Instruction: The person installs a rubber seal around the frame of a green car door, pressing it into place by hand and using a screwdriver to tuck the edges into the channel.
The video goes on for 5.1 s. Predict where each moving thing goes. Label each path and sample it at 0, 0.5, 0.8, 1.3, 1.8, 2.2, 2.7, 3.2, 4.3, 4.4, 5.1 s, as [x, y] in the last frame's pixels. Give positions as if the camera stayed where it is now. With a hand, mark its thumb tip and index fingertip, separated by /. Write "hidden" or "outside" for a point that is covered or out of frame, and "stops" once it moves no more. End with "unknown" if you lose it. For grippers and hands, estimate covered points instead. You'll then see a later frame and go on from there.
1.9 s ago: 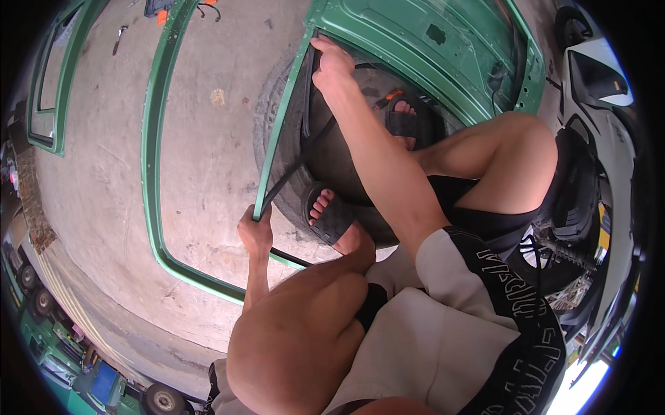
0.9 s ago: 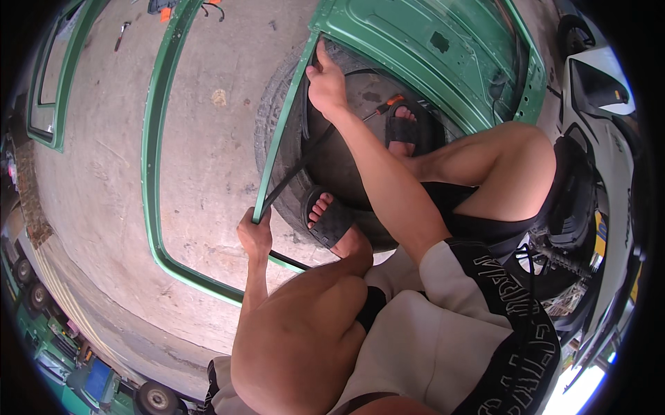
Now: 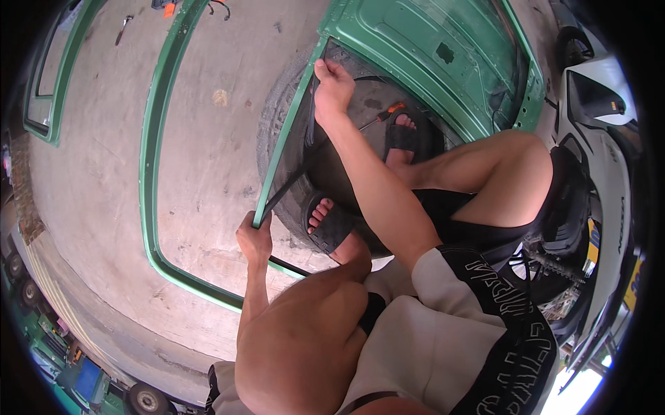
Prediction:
left hand: [267, 211]/[262, 220] [269, 212]/[264, 223] [268, 211]/[262, 219] [264, 213]/[260, 225] [253, 220]/[249, 229] [253, 220]/[248, 229] [259, 215]/[253, 223] [264, 209]/[257, 217] stops
right hand: [320, 63]/[319, 60] [326, 58]/[325, 61] [322, 61]/[320, 66] [317, 61]/[314, 67] [301, 72]/[300, 80] [306, 66]/[306, 73] [314, 63]/[314, 70] [312, 74]/[310, 81] [334, 52]/[327, 63] [334, 52]/[329, 63] [332, 39]/[331, 49]

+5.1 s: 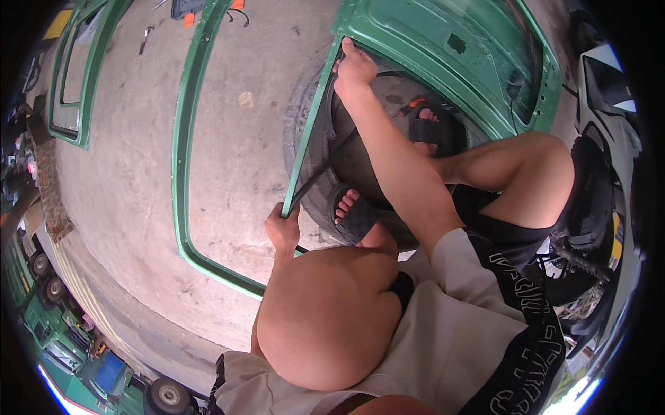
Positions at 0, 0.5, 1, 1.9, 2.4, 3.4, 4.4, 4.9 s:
black rubber seal strip: [337, 151] [336, 151] [338, 151] [338, 147] [337, 148] [382, 128] [370, 91] [376, 91]
door window glass pane: [476, 33] [476, 33] [476, 33] [476, 33] [476, 33] [473, 34] [455, 16] [453, 15]
left hand: [295, 203]/[289, 211] [297, 204]/[291, 211] [297, 202]/[291, 212] [295, 203]/[290, 212] [293, 204]/[288, 214] [380, 88]/[390, 95] [385, 82]/[390, 90] [393, 86]/[395, 91]
right hand: [345, 39]/[345, 48] [345, 38]/[348, 44] [344, 46]/[350, 49] [347, 43]/[346, 47] [347, 43]/[343, 49] [531, 59]/[526, 60] outside outside

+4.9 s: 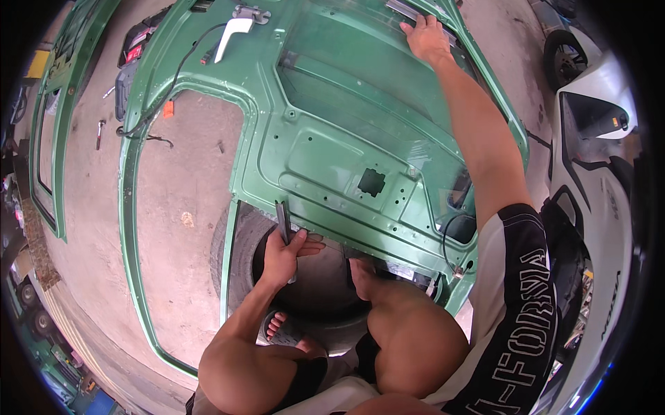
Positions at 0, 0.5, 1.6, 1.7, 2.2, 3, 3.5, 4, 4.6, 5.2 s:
black rubber seal strip: [287, 237] [296, 229] [229, 305] [224, 318] [303, 314] [310, 264] [288, 252] [280, 260] [298, 253] [287, 219]
door window glass pane: [376, 124] [375, 137] [376, 227] stops
left hand: [303, 230]/[309, 230] [306, 225]/[310, 224] [109, 283]/[127, 298] [61, 297]/[69, 305] [239, 326]/[222, 301] [239, 323]/[232, 310] [231, 322]/[229, 318] [228, 307]/[224, 298] [232, 295]/[224, 280] [232, 276]/[224, 262]
right hand: [403, 23]/[422, 18] [408, 29]/[418, 16] [281, 302]/[277, 285] [292, 300]/[294, 286] [372, 248]/[354, 245] [247, 314]/[250, 318] [231, 299]/[238, 293] [229, 294]/[232, 288] [232, 275]/[238, 273] [276, 228]/[276, 223]

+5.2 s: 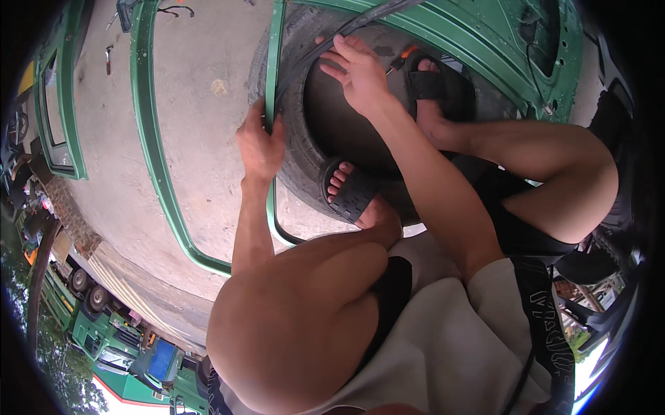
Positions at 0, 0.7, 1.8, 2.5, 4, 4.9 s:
black rubber seal strip: [348, 29] outside outside [410, 132] [297, 71] [346, 72]
left hand: [279, 116]/[266, 100] [283, 110]/[272, 90] [288, 110]/[278, 87] [285, 109]/[278, 84] [287, 3]/[274, 2] outside
right hand: [337, 35]/[334, 38] outside unknown

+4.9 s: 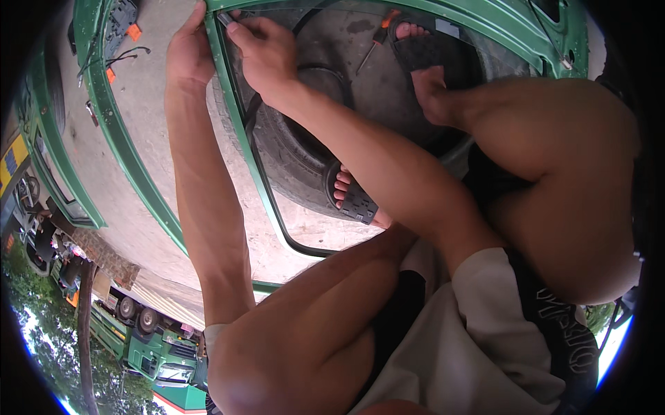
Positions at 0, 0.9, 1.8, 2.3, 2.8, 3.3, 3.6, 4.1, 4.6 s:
black rubber seal strip: [317, 68] [309, 62] [261, 94] [261, 101] [271, 94] [264, 95] [262, 94] [259, 103] [259, 96]
left hand: [196, 8]/[226, 5] [201, 9]/[219, 4] [218, 18]/[216, 0] [226, 15]/outside [208, 8]/[233, 11] stops
right hand: [232, 27]/[230, 33] [228, 16]/[228, 22] [225, 23]/[233, 13] [227, 46]/[238, 34] [247, 30]/[241, 26] [235, 25]/[241, 26] [242, 23]/[248, 32] [230, 16]/[234, 30] [236, 18]/[237, 24]

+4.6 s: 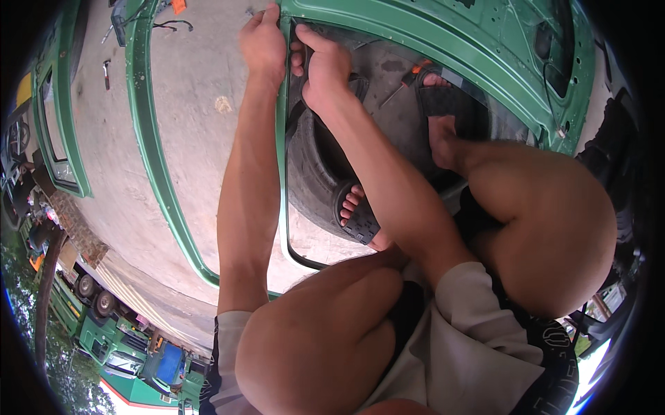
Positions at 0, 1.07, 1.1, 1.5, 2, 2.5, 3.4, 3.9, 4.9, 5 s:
black rubber seal strip: [299, 108] [303, 108] [303, 108] [301, 109] [311, 107] [315, 114] [323, 113] [321, 116] [372, 63] [388, 58]
right hand: [300, 28]/[298, 35] [298, 30]/[299, 38] [298, 32]/[299, 40] [296, 30]/[296, 38] [296, 30]/[299, 38] [300, 28]/[299, 39] [312, 25]/[308, 32] [308, 27]/[306, 32] [319, 80]/[324, 88] [372, 103]/[373, 111]

